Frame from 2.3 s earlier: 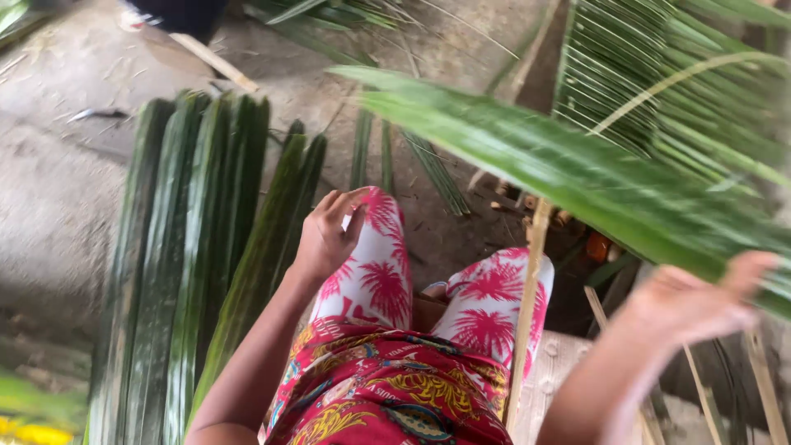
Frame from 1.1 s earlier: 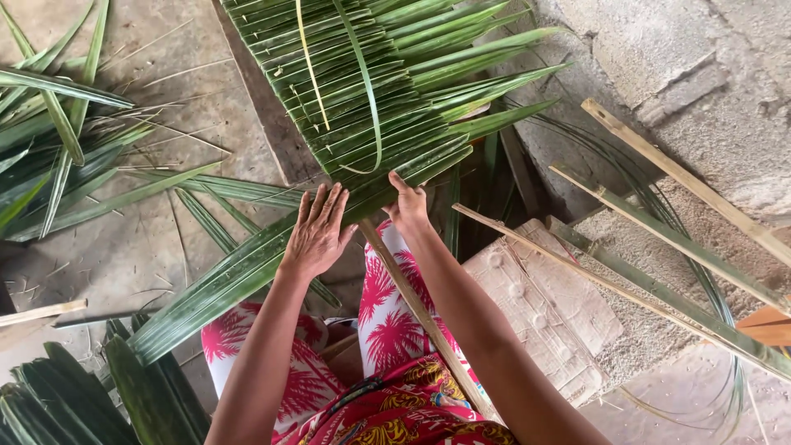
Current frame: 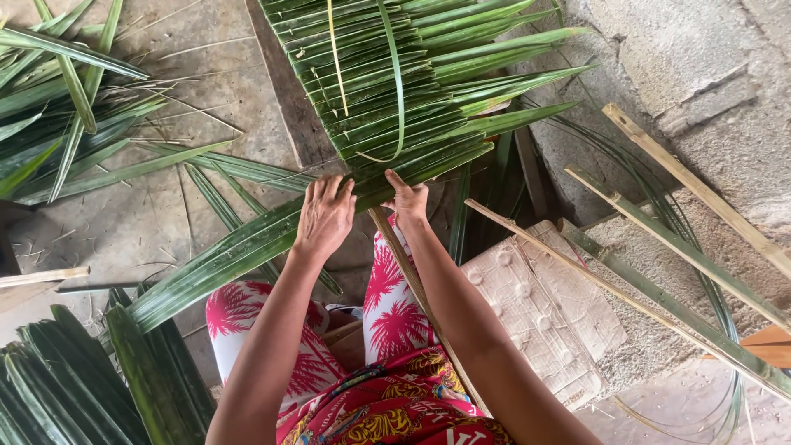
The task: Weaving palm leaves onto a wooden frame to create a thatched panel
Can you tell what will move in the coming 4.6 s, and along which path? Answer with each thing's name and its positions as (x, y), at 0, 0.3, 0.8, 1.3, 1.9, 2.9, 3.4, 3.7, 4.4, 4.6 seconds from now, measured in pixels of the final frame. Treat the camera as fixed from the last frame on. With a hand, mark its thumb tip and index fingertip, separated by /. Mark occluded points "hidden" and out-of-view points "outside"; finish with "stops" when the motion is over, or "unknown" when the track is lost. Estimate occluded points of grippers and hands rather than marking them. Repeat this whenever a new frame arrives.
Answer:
broad green palm leaf: (309, 220) (311, 221) (314, 223) (322, 228) (398, 179) (423, 175) (421, 176) stops
left hand: (354, 198)/(352, 184) (347, 201)/(347, 191) (346, 200)/(345, 209) (381, 182)/(364, 204) (374, 180)/(365, 192) (382, 172)/(371, 175) (378, 175)/(369, 180) (371, 175)/(374, 184) (359, 169)/(367, 178) (352, 168)/(360, 175)
right hand: (387, 173)/(394, 176) (383, 172)/(392, 176) (385, 177)/(391, 180) (386, 180)/(391, 183) (381, 179)/(385, 184) (461, 143)/(445, 165) (446, 154)/(453, 167) (441, 157)/(447, 167) (447, 167)/(460, 182) (446, 166)/(459, 183)

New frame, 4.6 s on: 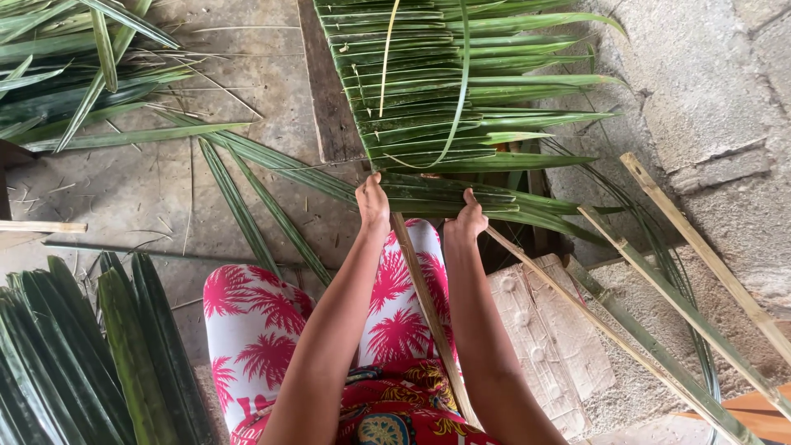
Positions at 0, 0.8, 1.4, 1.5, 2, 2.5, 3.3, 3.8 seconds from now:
broad green palm leaf: (439, 198) (438, 193) (438, 191) (439, 191) (439, 190) (439, 183) (438, 176) (438, 174)
left hand: (376, 173)/(381, 181) (377, 175)/(381, 175) (386, 168)/(379, 168) (380, 169)/(378, 173) (380, 205)/(403, 212) (377, 199)/(399, 210) (378, 193)/(402, 207) (371, 191)/(400, 203)
right hand: (468, 187)/(476, 206) (470, 187)/(476, 205) (469, 189)/(474, 204) (470, 188)/(474, 204) (470, 189)/(474, 204) (470, 180)/(474, 193) (468, 168)/(475, 176) (467, 162)/(475, 176)

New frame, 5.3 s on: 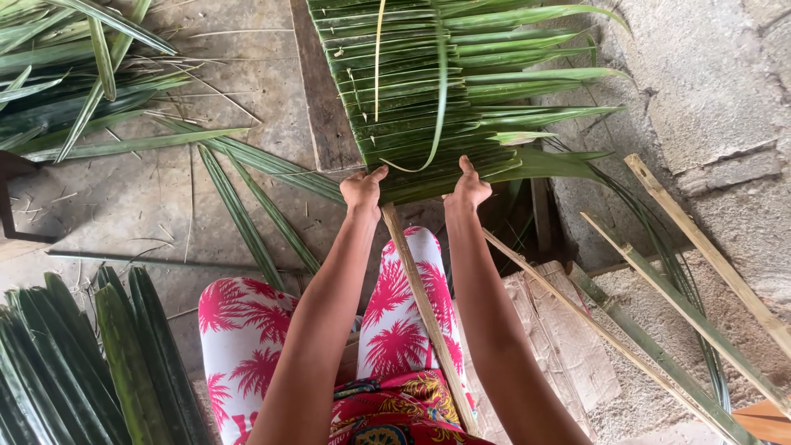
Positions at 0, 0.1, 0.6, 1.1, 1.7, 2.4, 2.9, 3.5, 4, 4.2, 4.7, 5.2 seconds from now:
broad green palm leaf: (439, 178) (440, 179) (438, 182) (442, 169) (449, 176) (451, 173) (456, 171) (455, 172) (460, 172) (456, 171) (457, 172) (462, 176)
thin flexible binding strip: (381, 19) (381, 19) (381, 19) (381, 19) (381, 19) (381, 19) (381, 19) (374, 8) (410, 81) (401, 71) (453, 76) (488, 105)
left hand: (388, 168)/(380, 173) (390, 167)/(381, 171) (392, 167)/(380, 169) (395, 165)/(385, 168) (387, 168)/(380, 171) (385, 167)/(378, 171) (361, 139)/(358, 134) (378, 102)/(377, 102) (392, 149)/(389, 154) (387, 148)/(385, 152) (394, 156)/(390, 158) (371, 172)/(374, 165)
right hand: (461, 157)/(471, 174) (462, 159)/(471, 176) (462, 167)/(464, 178) (462, 146)/(477, 169) (424, 172)/(420, 187) (399, 162)/(407, 176) (397, 161)/(413, 179) (396, 162)/(417, 181) (399, 153)/(419, 181) (401, 159)/(417, 182) (403, 161)/(410, 175) (400, 158)/(405, 168)

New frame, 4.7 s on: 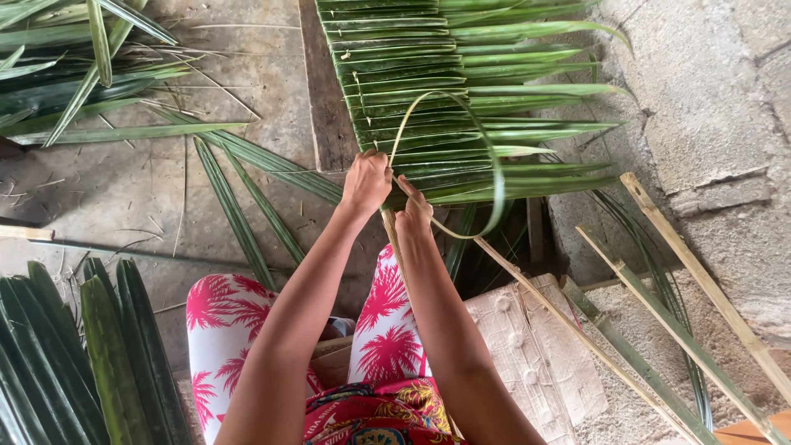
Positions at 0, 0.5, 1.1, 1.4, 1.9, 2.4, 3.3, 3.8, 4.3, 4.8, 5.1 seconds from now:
thin flexible binding strip: (454, 98) (487, 128) (463, 151) (453, 159) (467, 146) (462, 152) (467, 153) (469, 150) (459, 151) (442, 142) (365, 160)
left hand: (390, 169)/(386, 171) (367, 184)/(370, 177) (370, 242)/(373, 221) (349, 213)/(354, 198) (398, 216)/(392, 215) (368, 230)/(369, 214) (384, 207)/(385, 213) (388, 203)/(387, 212) (376, 204)/(377, 205) (418, 176)/(418, 178) outside
right hand: (399, 175)/(405, 188) (397, 172)/(401, 182) (396, 176)/(404, 180) (397, 174)/(405, 181) (398, 171)/(409, 182) (398, 169)/(409, 180) (396, 174)/(409, 187) (396, 174)/(409, 186) (395, 180)/(405, 188) (386, 164)/(394, 173) (379, 163)/(387, 173)

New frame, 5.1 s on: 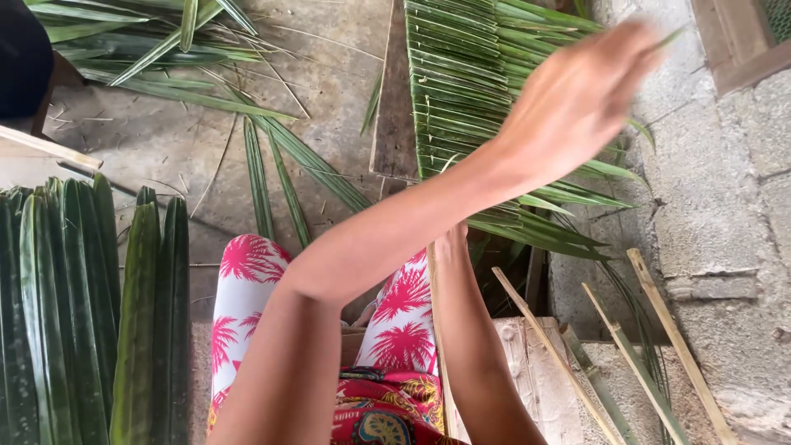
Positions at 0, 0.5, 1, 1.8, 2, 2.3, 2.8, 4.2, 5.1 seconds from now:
broad green palm leaf: (501, 222) (496, 226) (494, 226) (493, 225) (488, 226) (486, 218) (487, 214) (504, 209) (504, 209)
thin flexible binding strip: (455, 159) (507, 128) (476, 117) (481, 115) (480, 115) (485, 186) (485, 221) (502, 62) (502, 62)
left hand: (647, 56)/(665, 28) (490, 89)/(504, 88) (450, 155)/(449, 152) (455, 200)/(461, 199) (459, 216)/(466, 218) (466, 288)/(474, 297) (470, 302)/(474, 315) (361, 259)/(370, 265) (220, 315)/(180, 322)
right hand: (431, 178)/(433, 189) (447, 195)/(447, 210) (439, 190)/(441, 205) (449, 202)/(441, 214) (450, 205)/(456, 235) (445, 206)/(441, 229) (450, 204)/(441, 220) (471, 187)/(443, 196) (477, 206)/(457, 201)

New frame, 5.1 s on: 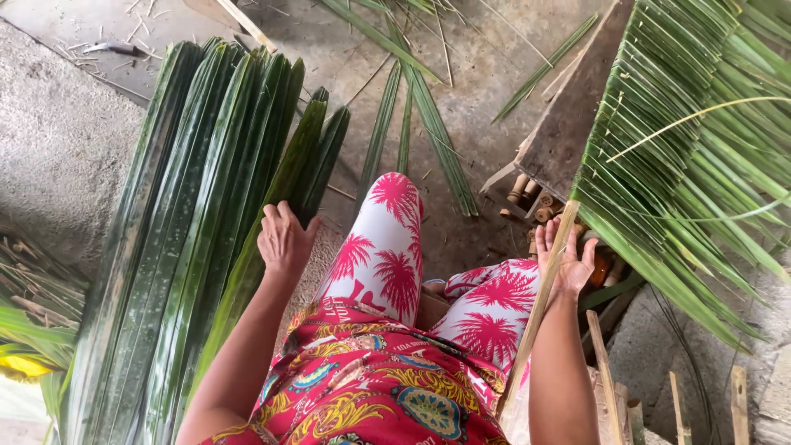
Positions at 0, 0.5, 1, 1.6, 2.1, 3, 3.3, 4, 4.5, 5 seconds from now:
narrow dark green palm leaf: (303, 204) (302, 217) (334, 231) (332, 231) (323, 244) (333, 244) (333, 245) (334, 246) (339, 244) (340, 246)
stack of dark green palm leaves: (185, 235) (185, 235) (185, 235) (185, 235) (185, 235) (173, 254) (173, 259) (177, 261) (196, 262) (200, 264)
left hand: (320, 221)/(287, 210) (311, 223)/(295, 213) (337, 221)/(343, 212) (332, 225)/(341, 239) (338, 229)/(332, 213) (266, 208)/(223, 189) (266, 209)/(244, 195) (252, 204)/(207, 183) (277, 227)/(246, 199) (227, 195)/(222, 185)
right hand: (599, 238)/(574, 224) (614, 269)/(612, 267) (367, 210)/(379, 183) (341, 206)/(357, 185) (349, 197)/(356, 194) (359, 208)/(364, 209) (359, 208)/(363, 209) (362, 208)/(363, 204) stops

